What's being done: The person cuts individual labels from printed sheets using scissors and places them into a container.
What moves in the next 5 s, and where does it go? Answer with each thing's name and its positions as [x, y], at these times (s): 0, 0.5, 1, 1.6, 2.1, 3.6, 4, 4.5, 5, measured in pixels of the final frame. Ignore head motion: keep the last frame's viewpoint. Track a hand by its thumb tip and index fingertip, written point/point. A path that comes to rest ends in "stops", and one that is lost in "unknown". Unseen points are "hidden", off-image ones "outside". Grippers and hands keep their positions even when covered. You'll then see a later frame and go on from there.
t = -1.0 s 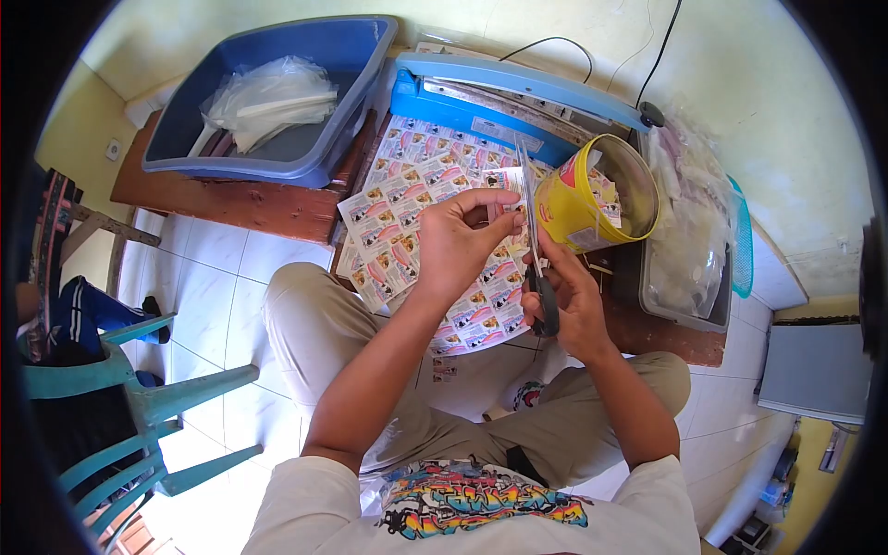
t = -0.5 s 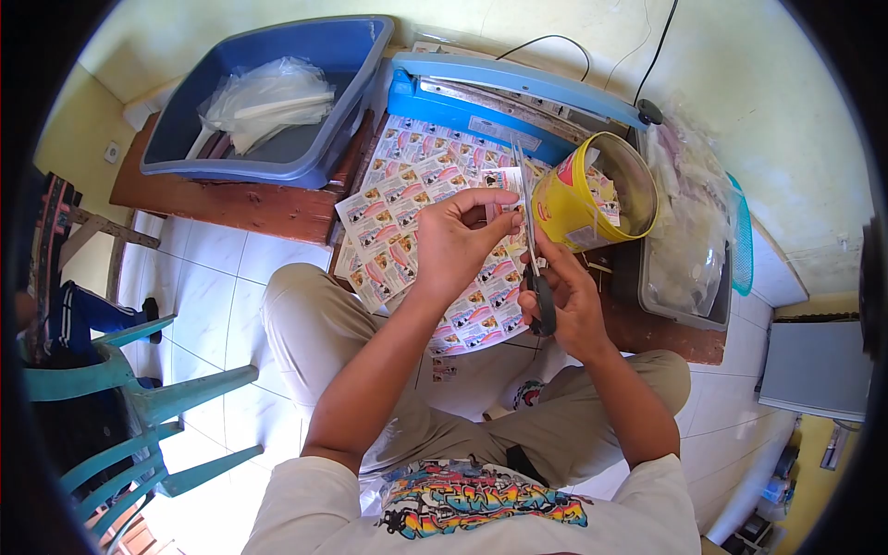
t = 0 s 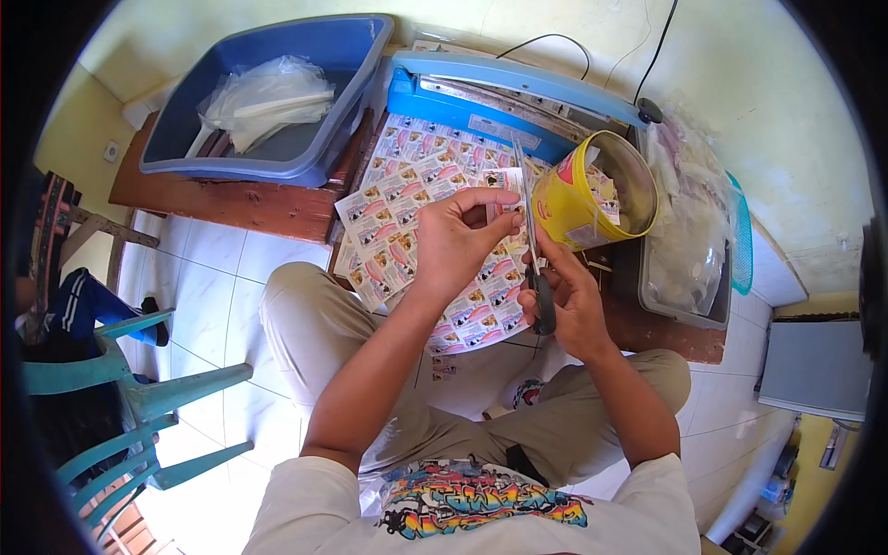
black-handled scissors: [533, 246] [531, 244] [530, 245] [531, 245] [529, 245] [528, 252] [524, 259] stops
small stack of cut labels: [502, 196] [502, 194] [504, 195] [506, 196] [487, 184] [478, 195] [478, 200] [479, 207] [479, 209]
left hand: [516, 221]/[513, 200] [514, 220]/[513, 200] [515, 218]/[514, 199] [515, 216]/[513, 200] [498, 204]/[496, 183] [484, 201]/[482, 187] [492, 199]/[491, 189] [485, 207]/[486, 189] [492, 212]/[490, 194]
right hand: [515, 302]/[532, 226] [513, 301]/[532, 225] [511, 301]/[532, 226] [510, 300]/[532, 225] [511, 301]/[529, 229] [515, 309]/[529, 239] [518, 327]/[527, 246] [512, 325]/[522, 244] [511, 324]/[522, 244]

